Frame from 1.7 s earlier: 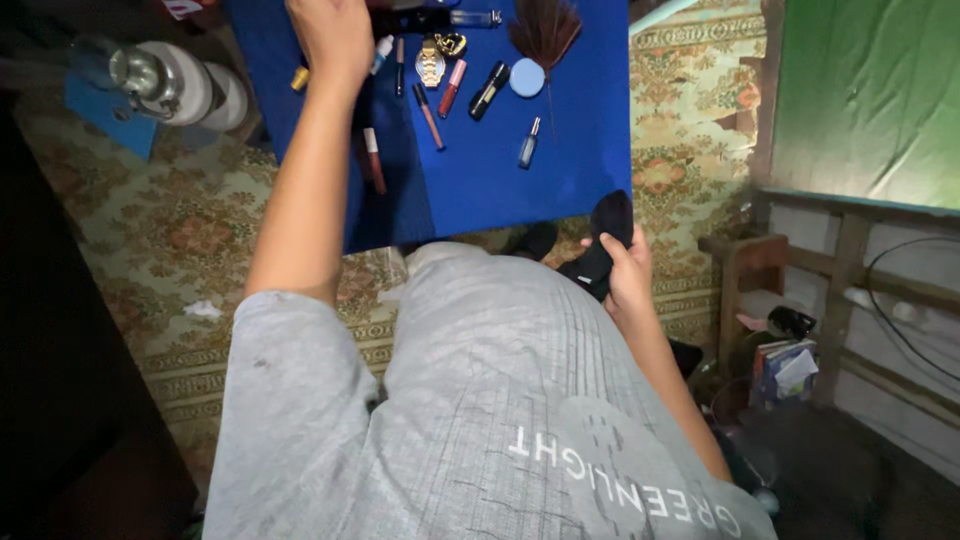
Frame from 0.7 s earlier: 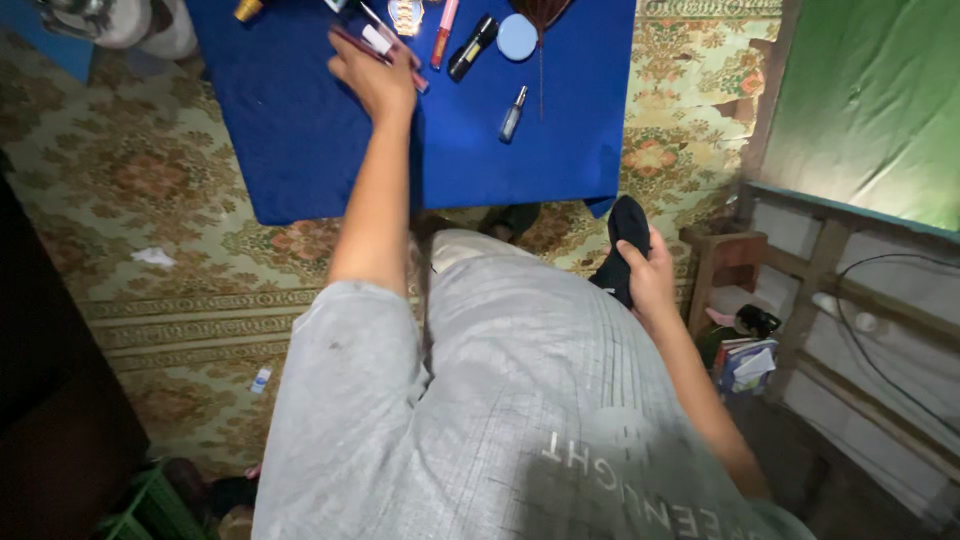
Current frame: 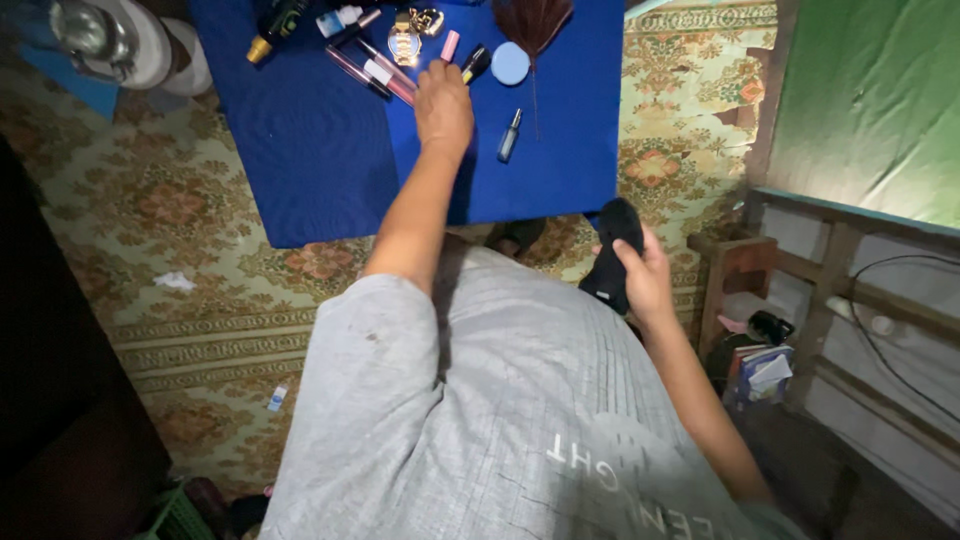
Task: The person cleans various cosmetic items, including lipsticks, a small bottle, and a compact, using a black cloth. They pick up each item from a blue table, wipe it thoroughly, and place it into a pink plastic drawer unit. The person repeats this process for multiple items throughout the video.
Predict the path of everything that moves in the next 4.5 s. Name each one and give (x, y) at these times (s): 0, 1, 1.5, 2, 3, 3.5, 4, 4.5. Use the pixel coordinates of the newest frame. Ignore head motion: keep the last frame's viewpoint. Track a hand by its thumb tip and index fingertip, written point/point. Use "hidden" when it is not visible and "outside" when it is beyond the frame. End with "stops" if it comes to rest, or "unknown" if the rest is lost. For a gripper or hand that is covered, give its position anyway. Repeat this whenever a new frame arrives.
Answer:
black cloth: (614, 252) (394, 265) (412, 216) (389, 295) (487, 379) (484, 394) (541, 365) (504, 366)
black mascara tube with yellow label: (470, 69) (420, 146) (372, 221) hidden hidden hidden (489, 357) hidden
left hand: (468, 87)/(457, 77) (393, 229)/(412, 202) (355, 242)/(360, 209) (396, 244)/(410, 244) (470, 333)/(477, 334) (479, 337)/(485, 336) (486, 363)/(492, 327) (483, 328)/(490, 329)
right hand: (616, 243)/(621, 214) (443, 271)/(420, 228) (409, 203)/(418, 154) (439, 308)/(409, 277) (495, 392)/(501, 382) (505, 396)/(508, 388) (526, 367)/(548, 342) (508, 380)/(520, 364)

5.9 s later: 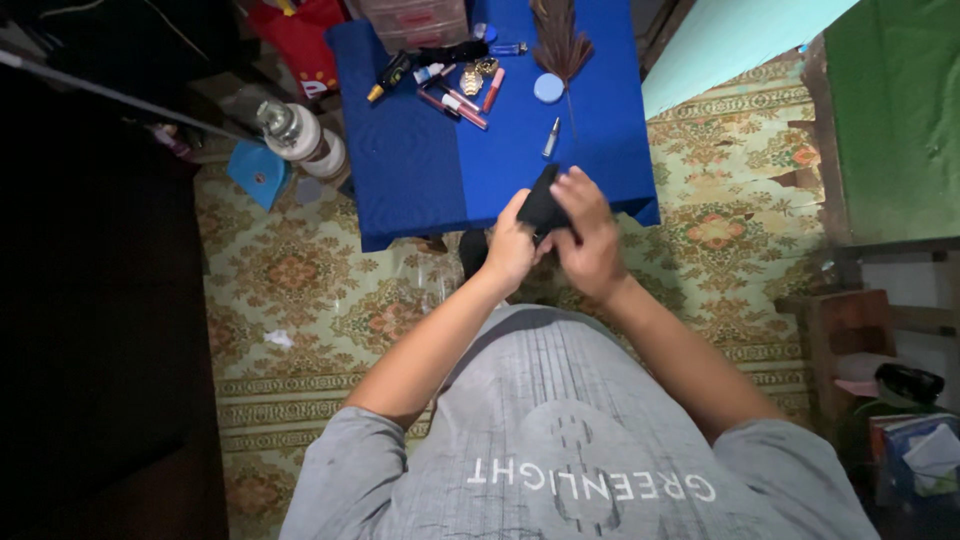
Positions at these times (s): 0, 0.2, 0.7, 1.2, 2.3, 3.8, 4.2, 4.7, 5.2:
black cloth: (543, 206) (578, 188) (594, 186) (554, 205) (585, 202) (562, 202) (559, 167) (527, 128) (461, 87)
black mascara tube with yellow label: hidden hidden (571, 202) hidden (553, 227) hidden (527, 173) (481, 145) (482, 115)
left hand: (540, 206)/(550, 207) (559, 217)/(558, 204) (564, 212)/(566, 179) (547, 203)/(552, 203) (561, 231)/(563, 212) (538, 199)/(557, 191) (532, 180)/(533, 159) (482, 155)/(478, 125) (462, 86)/(482, 82)
right hand: (561, 217)/(561, 183) (579, 184)/(585, 160) (588, 198)/(602, 170) (568, 222)/(570, 186) (580, 216)/(597, 181) (567, 203)/(570, 169) (561, 155)/(566, 137) (511, 113)/(524, 97) (486, 103)/(484, 52)

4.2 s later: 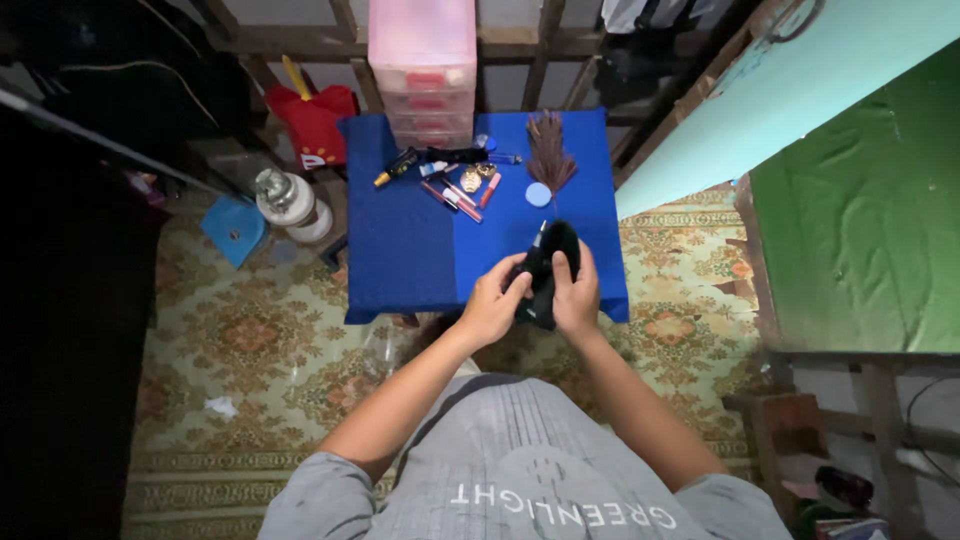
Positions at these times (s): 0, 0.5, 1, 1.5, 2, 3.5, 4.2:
black cloth: (552, 267) (528, 233) (476, 196) (507, 200) (482, 236) (526, 276) (545, 202)
black mascara tube with yellow label: (525, 270) (490, 245) (491, 219) (492, 195) (465, 206) hidden hidden
translucent plastic drawer with red handle: (425, 79) (425, 79) (425, 79) (425, 79) (425, 79) (440, 100) (427, 97)
left hand: (530, 278)/(531, 259) (490, 253)/(488, 228) (474, 193)/(490, 191) (489, 200)/(491, 185) (475, 214)/(469, 198) (422, 83)/(410, 88) (417, 125)/(417, 115)
right hand: (555, 257)/(559, 242) (516, 219)/(526, 207) (496, 210)/(499, 171) (516, 178)/(510, 164) (485, 226)/(487, 202) (528, 260)/(531, 252) (537, 219)/(556, 194)

